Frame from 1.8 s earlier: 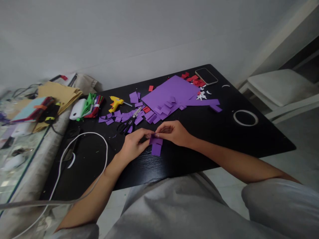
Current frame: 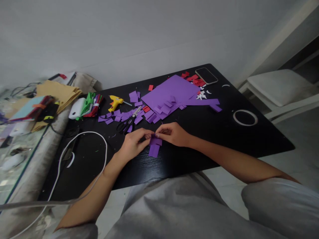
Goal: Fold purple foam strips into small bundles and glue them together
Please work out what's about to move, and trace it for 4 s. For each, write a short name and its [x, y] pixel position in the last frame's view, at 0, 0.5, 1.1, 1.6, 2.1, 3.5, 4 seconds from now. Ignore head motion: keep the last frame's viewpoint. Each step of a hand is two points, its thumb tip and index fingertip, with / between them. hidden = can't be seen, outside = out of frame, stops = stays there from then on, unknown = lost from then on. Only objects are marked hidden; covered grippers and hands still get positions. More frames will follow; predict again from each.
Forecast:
folded purple foam strip bundle: [155, 145] [158, 150] [156, 151] [155, 148] [155, 147] [157, 139] [159, 142]
left hand: [152, 138]/[153, 134] [155, 142]/[156, 138] [155, 141]/[156, 139] [153, 140]/[155, 137] [153, 140]/[154, 136] [150, 138]/[149, 134] [149, 131]/[148, 136]
right hand: [156, 136]/[155, 136] [155, 140]/[155, 140] [155, 141]/[155, 140] [157, 140]/[156, 138] [155, 137]/[156, 137] [157, 137]/[162, 134] [159, 138]/[159, 138]

